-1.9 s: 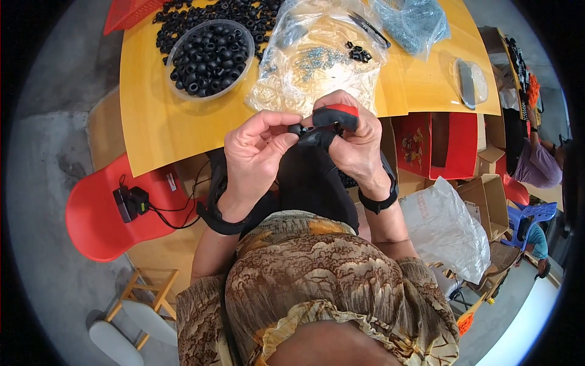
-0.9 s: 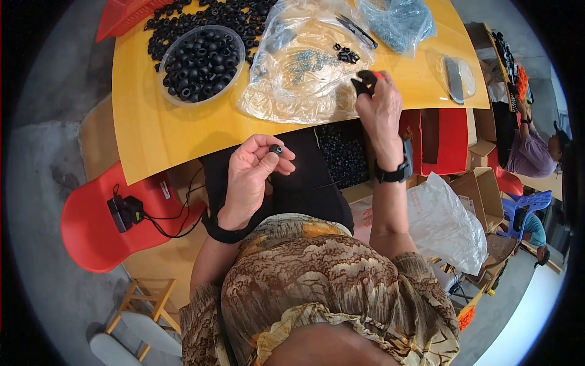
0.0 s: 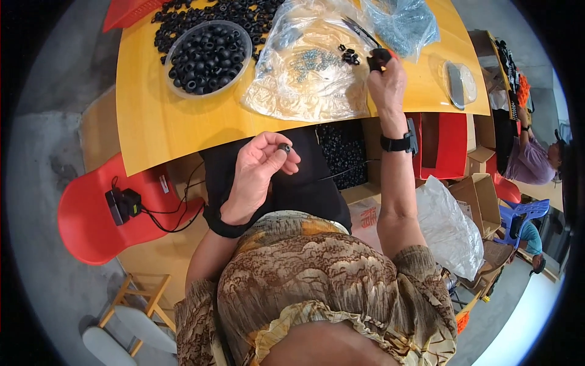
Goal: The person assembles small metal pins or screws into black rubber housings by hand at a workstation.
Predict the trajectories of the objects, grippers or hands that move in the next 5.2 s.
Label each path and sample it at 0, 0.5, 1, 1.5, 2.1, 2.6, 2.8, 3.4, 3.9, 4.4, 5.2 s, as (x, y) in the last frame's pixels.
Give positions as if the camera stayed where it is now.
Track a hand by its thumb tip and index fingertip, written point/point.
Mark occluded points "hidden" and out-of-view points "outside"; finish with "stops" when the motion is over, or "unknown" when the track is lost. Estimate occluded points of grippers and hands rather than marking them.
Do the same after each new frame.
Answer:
round black housing: (284, 147) (281, 146) (281, 151) (280, 156) (283, 170) (291, 176) (294, 179) (296, 181) (298, 182) stops
small metal spring: (287, 148) (285, 146) (284, 151) (284, 155) (288, 169) (296, 175) (299, 178) hidden hidden hidden hidden
small black plunger insert: hidden hidden hidden (294, 164) (298, 176) (310, 180) (311, 181) (308, 184) stops
left hand: (285, 150)/(289, 145) (284, 149)/(287, 141) (293, 158)/(289, 149) (288, 159)/(282, 149) (292, 174)/(284, 162) (296, 179)/(294, 167) (300, 181)/(297, 171) (301, 182)/(299, 174) (300, 182)/(301, 176) stops
right hand: (376, 66)/(374, 55) (324, 149)/(320, 128) (301, 178)/(293, 157) (312, 173)/(305, 158) (300, 185)/(307, 173) (313, 187)/(317, 180) (313, 188)/(317, 181) (309, 193)/(313, 183) (320, 188)/(318, 183) (316, 189)/(318, 183) (323, 185)/(321, 183)

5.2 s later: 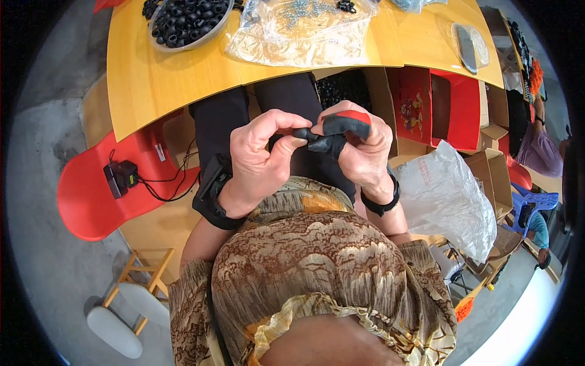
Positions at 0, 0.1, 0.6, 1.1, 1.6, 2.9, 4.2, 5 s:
round black housing: (301, 134) (301, 134) (300, 134) (303, 138) (308, 148) hidden hidden hidden
left hand: (300, 134)/(302, 127) (300, 135)/(303, 128) (301, 134)/(302, 129) (306, 138)/(308, 134) (310, 146)/(312, 142) (303, 112)/(313, 121) (225, 64)/(217, 60) (192, 49)/(187, 38)
right hand: (325, 136)/(322, 131) (327, 136)/(320, 130) (325, 138)/(317, 134) (326, 141)/(316, 138) (327, 150)/(325, 148) (310, 139)/(299, 132) (393, 91)/(396, 75) (369, 27)/(371, 26)

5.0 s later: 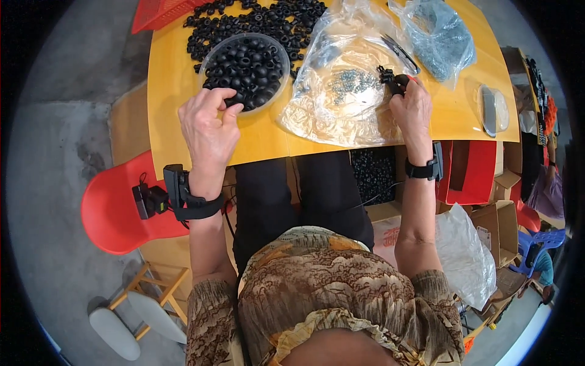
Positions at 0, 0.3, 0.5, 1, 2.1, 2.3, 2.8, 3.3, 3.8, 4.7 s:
round black housing: hidden hidden (230, 98) (234, 96) (248, 99) (287, 125) (322, 162) (325, 177) (329, 185) (329, 187)
small metal spring: hidden hidden hidden hidden hidden hidden (351, 166) (347, 184) (344, 186) (337, 187)
left hand: (237, 108)/(233, 97) (241, 103)/(239, 93) (238, 102)/(235, 93) (242, 98)/(238, 90) (251, 103)/(249, 93) (276, 125)/(289, 116) (316, 164)/(323, 151) (329, 188)/(326, 169) (327, 185)/(337, 173) (327, 189)/(333, 179)
right hand: (401, 94)/(403, 92) (404, 96)/(405, 89) (401, 99)/(403, 91) (372, 102)/(374, 97) (381, 93)/(382, 79) (379, 99)/(382, 87) (354, 170)/(363, 160) (348, 192)/(358, 176) (351, 191)/(356, 181) (352, 187)/(347, 185)

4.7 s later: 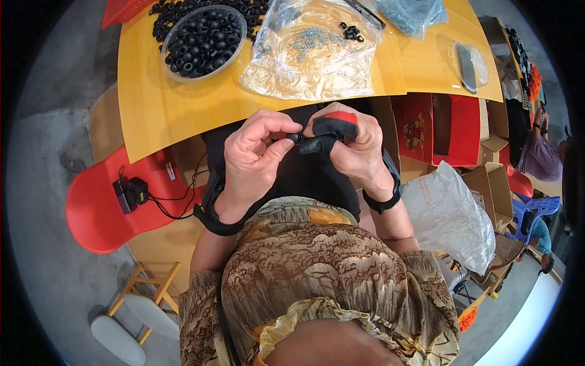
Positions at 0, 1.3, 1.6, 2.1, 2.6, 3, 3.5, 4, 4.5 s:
round black housing: (294, 138) (293, 131) (287, 126) (289, 130) (288, 129) (290, 127) (285, 126) (285, 130) (296, 138)
small metal spring: (303, 138) hidden (288, 125) (290, 129) (290, 129) (291, 126) (286, 125) (286, 129) (299, 139)
small black plunger insert: hidden hidden hidden hidden hidden hidden (299, 130) (300, 134) (313, 145)
left hand: (293, 142)/(297, 128) (294, 134)/(294, 122) (289, 128)/(291, 122) (287, 131)/(292, 128) (288, 130)/(291, 127) (292, 130)/(295, 125) (295, 130)/(288, 118) (294, 133)/(283, 123) (301, 142)/(298, 130)
right hand: (320, 137)/(313, 134) (314, 149)/(307, 135) (374, 81)/(373, 67) (372, 44)/(373, 39) (374, 46)/(372, 40) (378, 69)/(373, 53) (305, 137)/(301, 126) (304, 144)/(304, 128) (316, 150)/(320, 138)

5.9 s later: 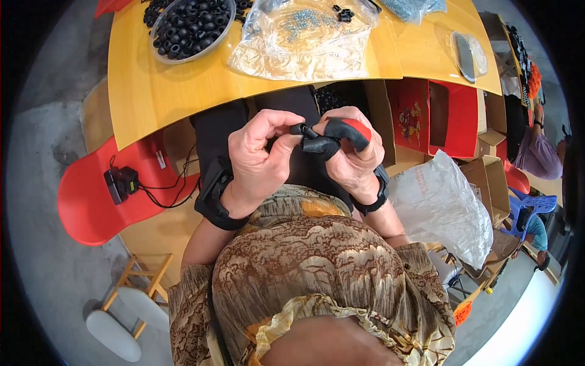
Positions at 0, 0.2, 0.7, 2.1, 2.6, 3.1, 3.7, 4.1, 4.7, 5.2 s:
round black housing: (297, 130) (297, 130) (299, 133) (311, 152) (314, 166) (313, 172) hidden hidden hidden hidden
left hand: (299, 130)/(297, 123) (298, 132)/(296, 124) (297, 136)/(297, 128) (308, 150)/(310, 147) (316, 166)/(314, 159) (318, 179)/(317, 169) (304, 123)/(311, 131) (300, 116)/(311, 118) (208, 46)/(207, 34) (213, 24)/(215, 12)
right hand: (311, 136)/(327, 126) (312, 137)/(327, 126) (316, 137)/(324, 129) (338, 151)/(329, 144) (325, 169)/(318, 152) (323, 178)/(307, 172) (299, 142)/(298, 143) (309, 139)/(300, 136) (380, 114)/(379, 93) (367, 49)/(367, 46)

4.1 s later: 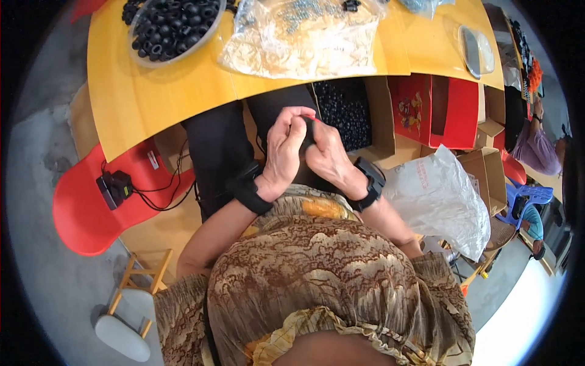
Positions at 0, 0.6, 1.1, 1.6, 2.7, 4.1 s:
round black housing: hidden hidden hidden (180, 7) (273, 81) (271, 95)
small metal spring: hidden hidden hidden hidden (291, 83) (273, 94)
left hand: (298, 115)/(309, 115) (190, 44)/(187, 30) (195, 17)/(197, 3) (181, 14)/outside (275, 86)/(268, 60) (271, 97)/(274, 86)
right hand: (307, 137)/(297, 133) (382, 109)/(382, 86) (371, 40)/(372, 37) (356, 26)/(356, 23) (304, 83)/(306, 69) (381, 22)/(375, 10)

